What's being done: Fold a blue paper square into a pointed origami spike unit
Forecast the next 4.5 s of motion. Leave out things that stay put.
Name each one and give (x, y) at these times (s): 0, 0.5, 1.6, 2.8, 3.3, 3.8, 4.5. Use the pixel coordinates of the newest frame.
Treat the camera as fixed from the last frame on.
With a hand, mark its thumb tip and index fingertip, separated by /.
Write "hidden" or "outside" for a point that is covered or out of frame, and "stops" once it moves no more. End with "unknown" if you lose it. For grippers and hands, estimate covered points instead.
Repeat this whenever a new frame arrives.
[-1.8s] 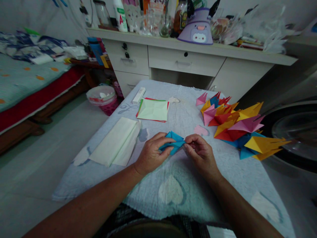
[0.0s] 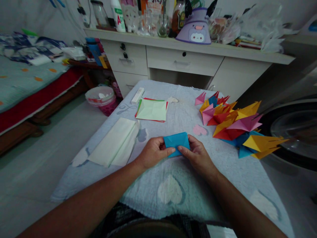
blue folded origami paper: (177, 143) (180, 151) (179, 143) (176, 140) (176, 140) (177, 140) (174, 138)
left hand: (175, 150)/(174, 147) (177, 155)/(172, 156) (175, 146)/(172, 141) (170, 147)/(169, 135) (170, 149)/(170, 135) (171, 149)/(171, 147) (169, 146)/(173, 139)
right hand: (179, 147)/(180, 145) (184, 141)/(185, 149) (181, 145)/(180, 149) (179, 148)/(179, 145) (178, 148)/(181, 146) (179, 146)/(183, 138) (184, 140)/(190, 137)

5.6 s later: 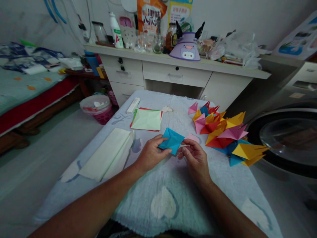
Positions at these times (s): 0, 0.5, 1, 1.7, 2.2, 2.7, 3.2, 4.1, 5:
blue folded origami paper: (172, 141) (171, 141) (170, 142) (169, 141) (170, 144) (170, 144) (170, 145) (170, 144) (171, 150)
left hand: (171, 150)/(173, 144) (169, 150)/(170, 148) (170, 151)/(171, 149) (169, 152)/(172, 148) (166, 153)/(171, 149) (171, 154)/(163, 128) (173, 153)/(170, 148) (172, 149)/(172, 148) (177, 158)/(174, 157)
right hand: (182, 147)/(183, 142) (181, 150)/(180, 143) (182, 150)/(181, 141) (181, 154)/(178, 142) (180, 155)/(175, 146) (181, 155)/(173, 151) (178, 155)/(179, 152) (178, 155)/(178, 158) (180, 155)/(181, 154)

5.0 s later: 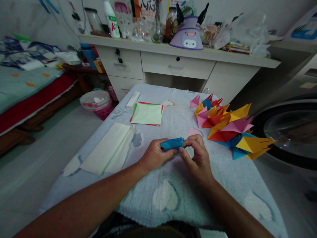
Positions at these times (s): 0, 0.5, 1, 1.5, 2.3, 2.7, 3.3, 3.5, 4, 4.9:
blue folded origami paper: (172, 143) (175, 147) (176, 148) (176, 146) (172, 144) (172, 143) (171, 143) (172, 143) (174, 142) (168, 137)
left hand: (178, 151)/(175, 151) (178, 154)/(175, 154) (179, 156)/(174, 155) (182, 155)/(178, 152) (174, 148)/(169, 148) (173, 148)/(170, 148) (171, 149)/(170, 134) (172, 150)/(172, 139) (172, 149)/(174, 146) (168, 139)/(166, 140)
right hand: (181, 148)/(182, 148) (185, 147)/(185, 149) (190, 146)/(189, 147) (181, 147)/(182, 153) (177, 149)/(179, 154) (181, 149)/(182, 138) (182, 150)/(180, 147) (183, 150)/(180, 148) (182, 149)/(180, 146) (185, 146)/(185, 138)

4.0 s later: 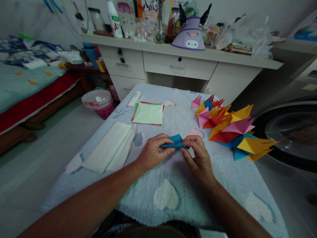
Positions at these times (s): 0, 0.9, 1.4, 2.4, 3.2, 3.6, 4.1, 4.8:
blue folded origami paper: (175, 142) (170, 137) (169, 136) (167, 134) (170, 135) (170, 136) (170, 138) (170, 140)
left hand: (174, 149)/(175, 146) (170, 139)/(168, 140) (170, 138)/(168, 136) (168, 136)/(167, 134) (170, 138)/(170, 139) stops
right hand: (183, 149)/(181, 146) (186, 146)/(186, 139) (185, 148)/(180, 139) (181, 148)/(180, 144) (176, 147)/(177, 154) stops

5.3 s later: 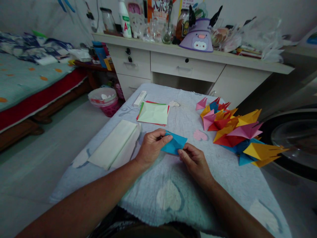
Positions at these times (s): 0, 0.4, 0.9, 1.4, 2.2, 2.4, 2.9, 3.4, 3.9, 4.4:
left hand: (173, 137)/(170, 141) (173, 138)/(171, 140) (175, 141)/(172, 140) (179, 147)/(175, 142) (175, 142)/(172, 143) (175, 142)/(173, 143) (177, 145)/(176, 144) (179, 148)/(178, 145) (179, 151)/(179, 148) (178, 148)/(175, 144)
right hand: (179, 151)/(180, 156) (179, 151)/(181, 159) (180, 150)/(180, 156) (181, 150)/(183, 156) (187, 149)/(188, 143) (188, 150)/(188, 142) (187, 151)/(187, 143) (186, 153)/(182, 146) (184, 156)/(178, 151) (183, 155)/(182, 151)

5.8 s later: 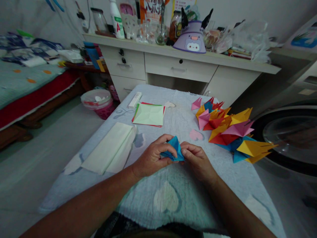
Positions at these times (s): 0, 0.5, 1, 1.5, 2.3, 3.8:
blue folded origami paper: (174, 149) (174, 153) (171, 150) (169, 152) (169, 152) (179, 146)
left hand: (177, 160)/(177, 158) (178, 161)/(177, 158) (175, 153)/(173, 152) (174, 150)/(172, 145) (173, 144)/(168, 151) (176, 150)/(172, 133)
right hand: (182, 150)/(179, 156) (178, 157)/(180, 162) (179, 156)/(178, 160) (174, 156)/(177, 161) (174, 153)/(176, 157) (181, 147)/(184, 152)

